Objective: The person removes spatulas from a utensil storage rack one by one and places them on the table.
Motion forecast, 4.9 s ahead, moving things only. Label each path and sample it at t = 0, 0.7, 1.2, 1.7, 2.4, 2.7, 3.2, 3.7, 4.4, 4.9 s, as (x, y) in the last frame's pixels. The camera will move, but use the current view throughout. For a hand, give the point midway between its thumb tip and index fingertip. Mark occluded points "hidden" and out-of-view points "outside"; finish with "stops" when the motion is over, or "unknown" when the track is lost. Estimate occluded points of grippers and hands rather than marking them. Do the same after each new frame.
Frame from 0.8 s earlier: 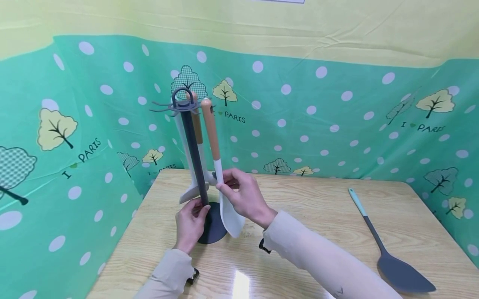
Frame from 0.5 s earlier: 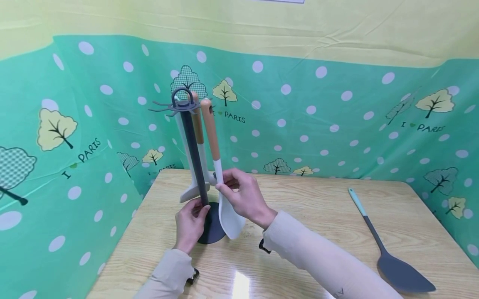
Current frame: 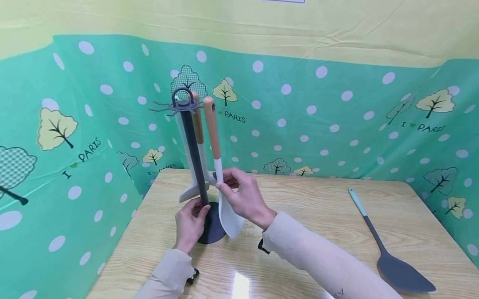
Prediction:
white spatula with wooden handle: (219, 169) (223, 170) (235, 173) (244, 180) (257, 189) (267, 191) (286, 191) (304, 194) (324, 206) (332, 217)
right hand: (213, 182) (217, 181) (229, 185) (239, 192) (253, 198) (263, 198) (283, 196) (301, 198) (321, 207) (331, 218)

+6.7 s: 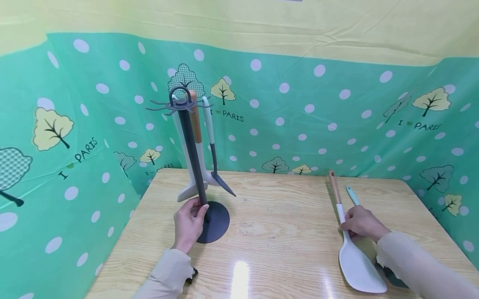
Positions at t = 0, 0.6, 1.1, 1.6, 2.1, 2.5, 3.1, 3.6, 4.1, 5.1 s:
right hand: (345, 230) (344, 230) (344, 230) (343, 230) (343, 231) (342, 222) (328, 213) (315, 214) (302, 219) (264, 232)

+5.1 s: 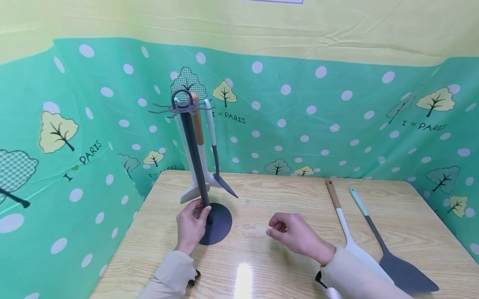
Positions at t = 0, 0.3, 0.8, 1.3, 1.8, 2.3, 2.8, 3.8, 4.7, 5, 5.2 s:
dark spatula with mint handle: (215, 149) (215, 149) (215, 149) (215, 149) (215, 149) (215, 149) (215, 149) (220, 155) (229, 167) (230, 170) (231, 172)
right hand: (266, 234) (260, 226) (248, 215) (238, 205) (230, 189) (221, 174) (212, 165) (216, 175) (225, 184) (226, 186) (226, 188)

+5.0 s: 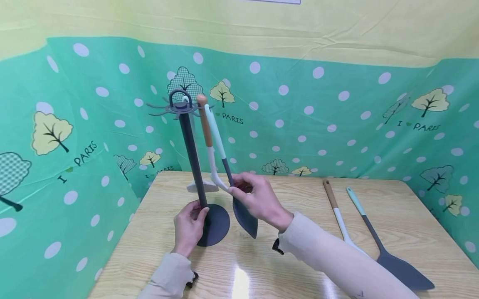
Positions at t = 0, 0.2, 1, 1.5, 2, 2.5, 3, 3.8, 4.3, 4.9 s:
dark spatula with mint handle: (228, 170) (229, 173) (228, 178) (227, 176) (230, 176) (237, 178) (245, 183) (264, 194) (277, 200) (288, 211)
right hand: (224, 187) (225, 189) (224, 194) (223, 193) (225, 192) (232, 194) (240, 198) (259, 205) (272, 210) (283, 218)

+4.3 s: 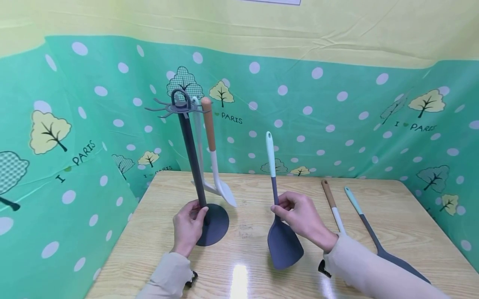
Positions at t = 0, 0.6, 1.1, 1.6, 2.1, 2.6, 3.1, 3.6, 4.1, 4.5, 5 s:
dark spatula with mint handle: (276, 199) (287, 210) (295, 216) (302, 220) (308, 222) (310, 223) (310, 223) (310, 225) (307, 227) stops
right hand: (271, 210) (282, 217) (292, 222) (301, 226) (307, 226) (309, 228) (309, 229) stops

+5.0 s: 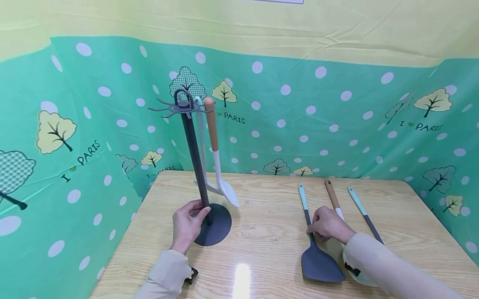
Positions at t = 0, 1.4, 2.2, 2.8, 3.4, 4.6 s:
right hand: (311, 233) (290, 214) (264, 211) (245, 199) (225, 180) (216, 180)

